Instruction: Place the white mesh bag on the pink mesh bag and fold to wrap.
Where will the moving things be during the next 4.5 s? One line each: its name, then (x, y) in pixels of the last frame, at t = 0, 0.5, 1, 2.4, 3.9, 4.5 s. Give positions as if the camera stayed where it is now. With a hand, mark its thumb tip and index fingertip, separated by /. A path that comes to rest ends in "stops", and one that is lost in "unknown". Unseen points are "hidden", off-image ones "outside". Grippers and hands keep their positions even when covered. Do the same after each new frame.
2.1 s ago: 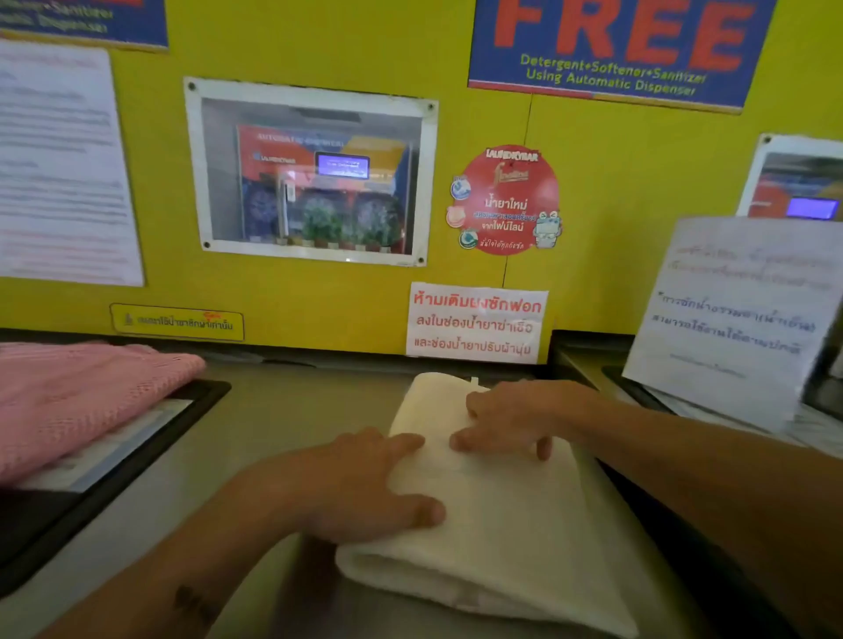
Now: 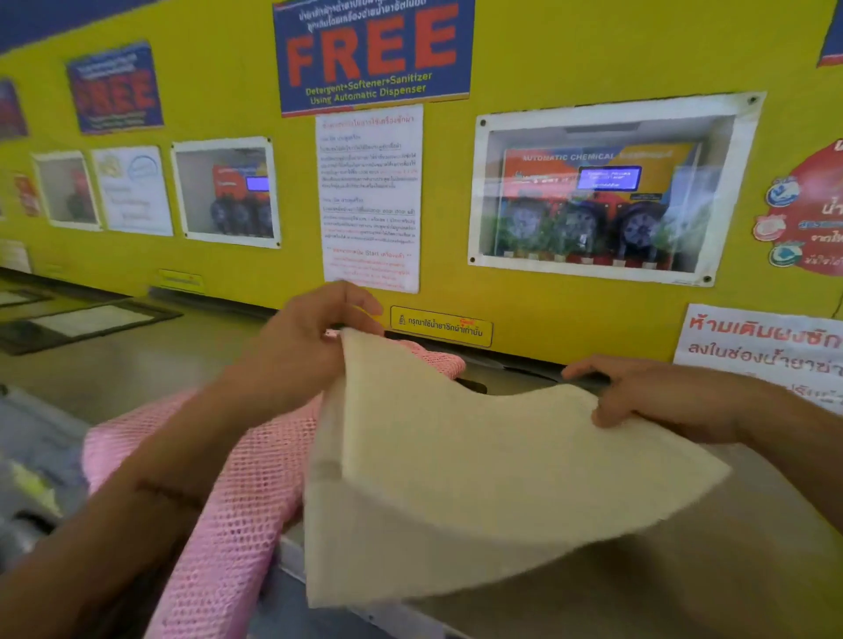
white mesh laundry bag: (487, 474) (296, 433) (293, 427) (225, 435) (424, 349) (424, 424)
pink mesh laundry bag: (244, 487) (244, 487) (244, 487) (244, 487) (310, 352) (332, 387)
right hand: (591, 422)/(556, 380) (400, 372)/(378, 364) (352, 355)/(361, 323) outside/(126, 474) (378, 310)/(367, 285) (366, 385)/(372, 350)

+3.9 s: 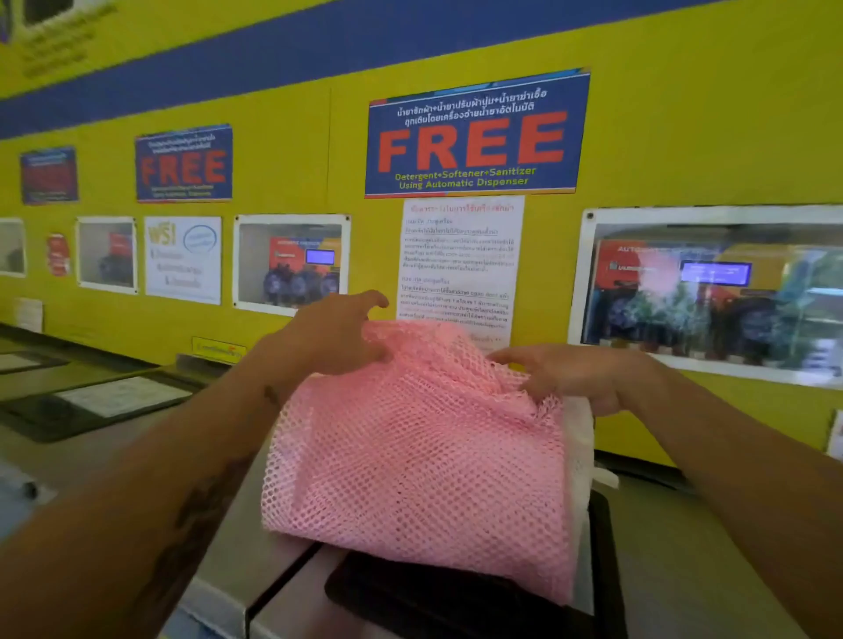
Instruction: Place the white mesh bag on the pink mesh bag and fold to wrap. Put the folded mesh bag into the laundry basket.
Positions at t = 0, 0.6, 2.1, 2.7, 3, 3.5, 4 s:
white mesh laundry bag: (577, 461) (567, 553) outside hidden hidden hidden hidden
pink mesh laundry bag: (421, 455) (432, 494) (424, 604) hidden hidden hidden hidden
left hand: (392, 354)/(391, 311) (438, 517)/(402, 465) (314, 622)/(343, 512) unknown
right hand: (517, 412)/(487, 378) (484, 497)/(475, 449) (479, 542)/(431, 488) unknown

